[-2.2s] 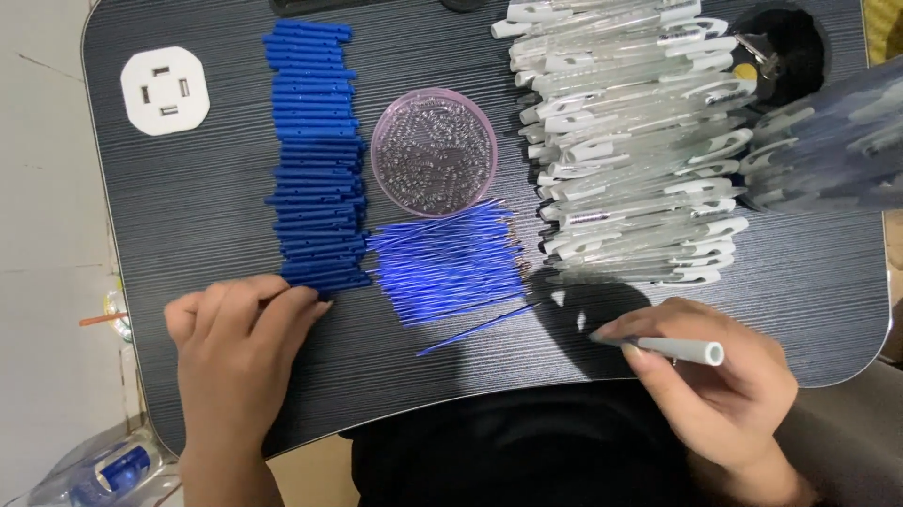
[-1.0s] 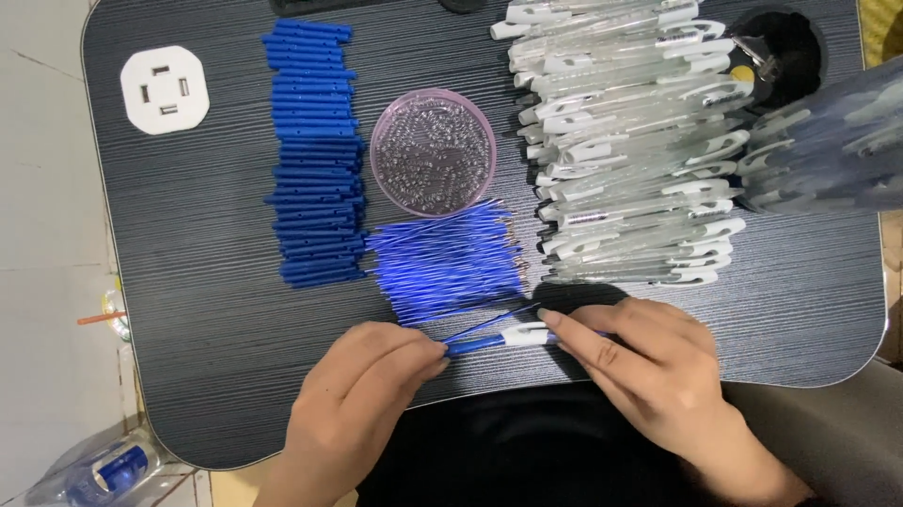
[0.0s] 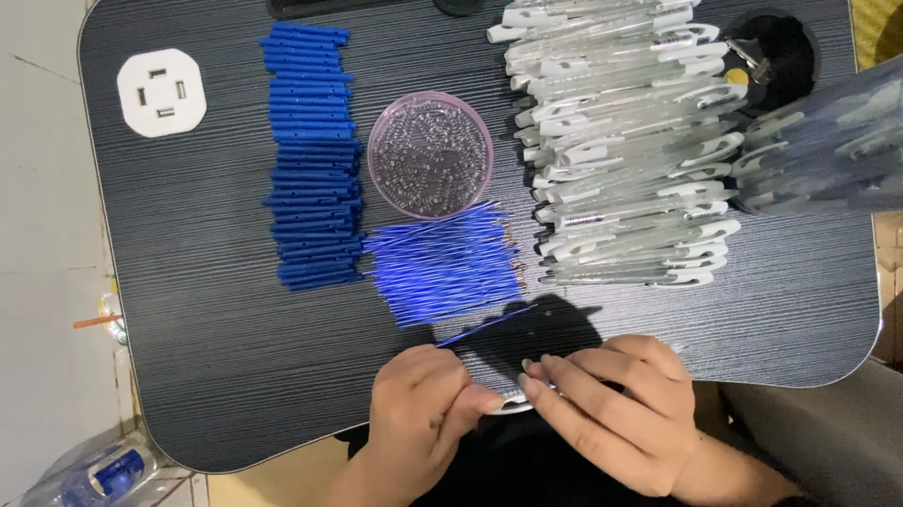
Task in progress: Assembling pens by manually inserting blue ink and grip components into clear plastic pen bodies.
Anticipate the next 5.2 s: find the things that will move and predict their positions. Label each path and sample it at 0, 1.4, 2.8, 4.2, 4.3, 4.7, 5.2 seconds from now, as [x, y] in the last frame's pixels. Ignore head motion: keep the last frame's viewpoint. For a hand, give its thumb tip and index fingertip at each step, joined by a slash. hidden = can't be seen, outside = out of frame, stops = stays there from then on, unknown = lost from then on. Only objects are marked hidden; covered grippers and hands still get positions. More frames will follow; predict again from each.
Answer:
clear pen body with white clip: [629, 277] [629, 277] [685, 339] [704, 314] [697, 314] [683, 321] [599, 336]
small metal spring: hidden hidden hidden [520, 262] [535, 296] [535, 312] hidden
left hand: [492, 392]/[454, 412] [465, 330]/[456, 343] [458, 193]/[437, 190] [508, 288]/[513, 259] [506, 317]/[518, 295] [516, 327]/[518, 308] [517, 384]/[499, 328]
right hand: [552, 406]/[530, 383] [791, 280]/[779, 255] [657, 342]/[638, 337] [722, 326]/[687, 306] [718, 323]/[682, 308] [704, 328]/[669, 315] [645, 311]/[615, 323]

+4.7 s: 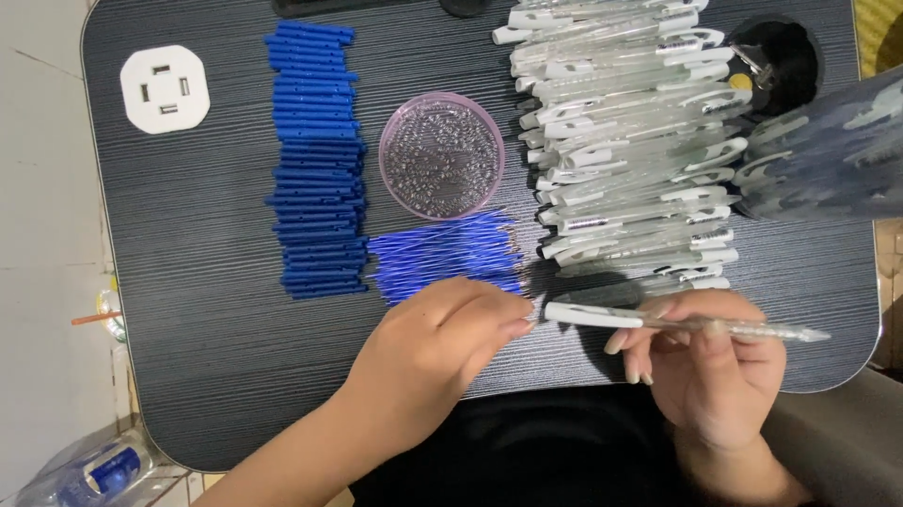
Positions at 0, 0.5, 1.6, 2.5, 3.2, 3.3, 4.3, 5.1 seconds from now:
thin blue ink refill: hidden hidden [465, 315] [601, 360] [633, 310] [623, 314] [576, 356] [705, 439]
clear pen body with white clip: [686, 324] [601, 338] [679, 291] [614, 326] [628, 314] [614, 317] [574, 358] [692, 437]
blue plastic pen insert: [327, 292] [327, 292] [327, 292] [327, 292] [344, 305] [392, 337] [475, 390] [502, 412]
left hand: [518, 329]/[520, 309] [520, 386]/[502, 330] [446, 320]/[438, 317] [466, 405]/[400, 434] [338, 315]/[327, 315] [380, 346]/[375, 353] [449, 396]/[454, 386] [445, 383]/[465, 359]
right hand: [706, 331]/[671, 318] [647, 314]/[616, 325] [694, 276]/[680, 281] [631, 292]/[616, 307] [660, 287]/[634, 299] [644, 305]/[623, 310] [612, 355]/[573, 341] [695, 464]/[660, 445]

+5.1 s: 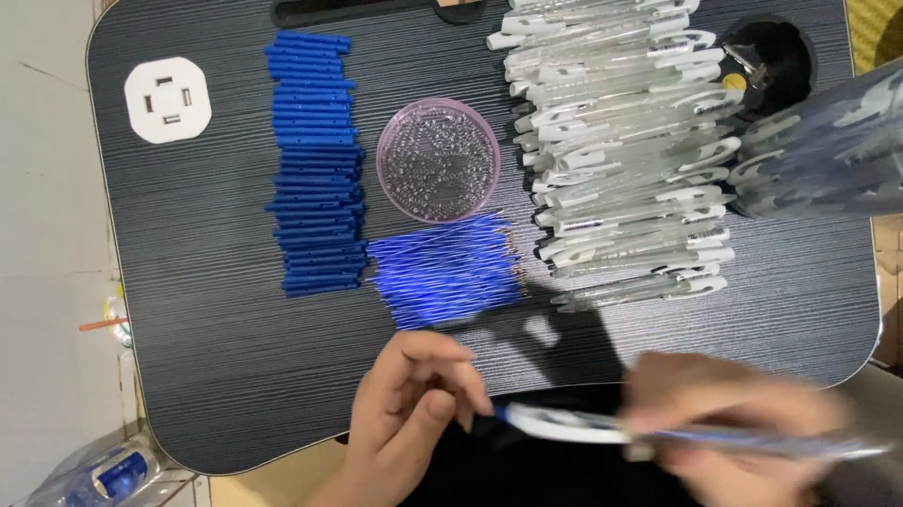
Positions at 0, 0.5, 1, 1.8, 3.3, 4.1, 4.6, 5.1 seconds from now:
clear pen body with white clip: [639, 294] [639, 294] [639, 294] [641, 295] [665, 294] [633, 312] [685, 285] [648, 276]
small metal spring: hidden hidden hidden hidden [522, 301] [515, 329] hidden hidden
left hand: [443, 384]/[464, 360] [433, 373]/[474, 371] [444, 375]/[484, 387] [429, 238]/[426, 238] [505, 308]/[504, 300] [508, 329]/[510, 322] [456, 287]/[439, 273] [454, 282]/[432, 281]

